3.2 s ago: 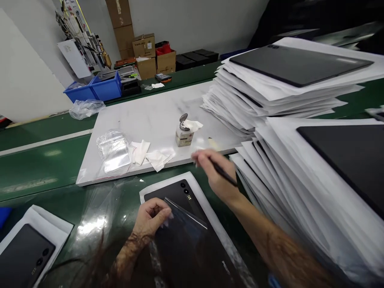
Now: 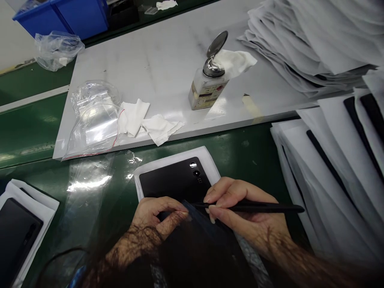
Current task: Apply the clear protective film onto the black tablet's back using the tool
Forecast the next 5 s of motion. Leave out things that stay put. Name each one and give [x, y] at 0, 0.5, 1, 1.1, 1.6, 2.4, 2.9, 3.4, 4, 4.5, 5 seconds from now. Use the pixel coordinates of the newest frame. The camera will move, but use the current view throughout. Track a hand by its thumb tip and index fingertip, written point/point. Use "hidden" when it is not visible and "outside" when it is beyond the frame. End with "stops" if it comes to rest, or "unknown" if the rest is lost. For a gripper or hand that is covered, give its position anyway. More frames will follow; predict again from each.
black tweezers: [253, 208] [263, 221] [232, 161] [231, 161] [231, 162] [237, 190] [238, 192] [248, 199] [235, 167] [235, 166] [235, 194]
left hand: [187, 214]/[193, 215] [187, 210]/[189, 213] [186, 214]/[187, 216] [186, 213]/[187, 216] [186, 214]/[187, 218] [185, 209]/[186, 213] [184, 210]/[186, 212] [182, 207]/[188, 211] [184, 209]/[186, 213] stops
right hand: [200, 200]/[216, 212] [204, 213]/[219, 223] [200, 155]/[215, 164] [200, 155]/[214, 164] [197, 156]/[214, 164] [205, 206]/[220, 202] [200, 208]/[218, 203] [211, 212]/[227, 211] [201, 167]/[219, 171] [199, 166]/[218, 171] [212, 174]/[198, 173]

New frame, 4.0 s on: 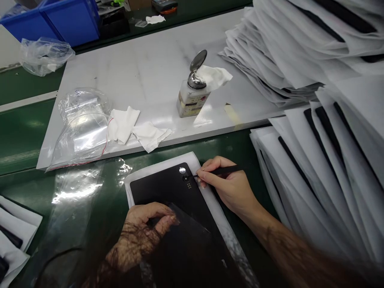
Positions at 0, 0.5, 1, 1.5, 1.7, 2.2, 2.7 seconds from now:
black tweezers: [220, 171] [220, 171] [222, 197] [208, 191] [209, 187] [209, 184] [200, 170]
right hand: [189, 172]/[206, 175] [188, 172]/[205, 175] [200, 178]/[188, 178] [201, 179]/[176, 176] [203, 174]/[180, 168] [203, 171]/[181, 164] [193, 161]/[173, 158]

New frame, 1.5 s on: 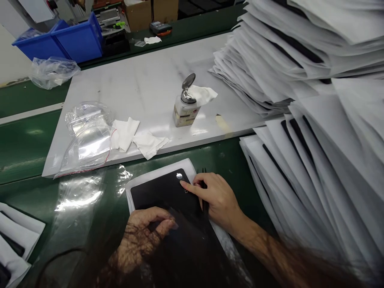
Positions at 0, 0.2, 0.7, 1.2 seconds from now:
black tweezers: [205, 196] [205, 192] [205, 189] [197, 176]
right hand: [198, 185]/[175, 182] [199, 180]/[178, 174] [199, 177]/[179, 170] [190, 167]/[172, 165]

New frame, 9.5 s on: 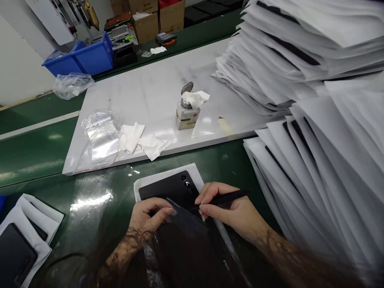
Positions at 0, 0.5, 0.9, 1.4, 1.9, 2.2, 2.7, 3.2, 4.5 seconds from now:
black tweezers: [222, 199] [223, 192] [214, 173] [213, 175] [214, 175] [214, 175] [229, 193] [222, 194] [222, 197]
right hand: [192, 208]/[202, 207] [196, 191]/[206, 196] [189, 170]/[200, 176] [185, 171]/[197, 177] [185, 171]/[197, 177] [185, 171]/[198, 177] [200, 197]/[210, 199] [197, 212]/[208, 204] [198, 215]/[211, 207]

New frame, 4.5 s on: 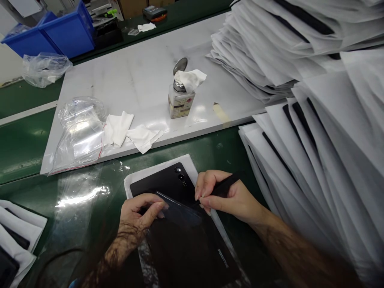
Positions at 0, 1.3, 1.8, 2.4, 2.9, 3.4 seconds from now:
black tweezers: [218, 189] [213, 171] [213, 171] [218, 193] [204, 188] [202, 182]
clear plastic film sheet: [178, 214] [181, 220] [181, 220] [184, 222] stops
left hand: [165, 199]/[165, 205] [168, 206]/[171, 210] [170, 206]/[171, 211] [168, 212]/[174, 216] [175, 221]/[183, 225] [174, 216]/[181, 220]
right hand: [193, 210]/[206, 200] [179, 173]/[196, 176] [180, 171]/[196, 176] [202, 173]/[187, 173] [204, 174]/[180, 173] [200, 169]/[178, 165]

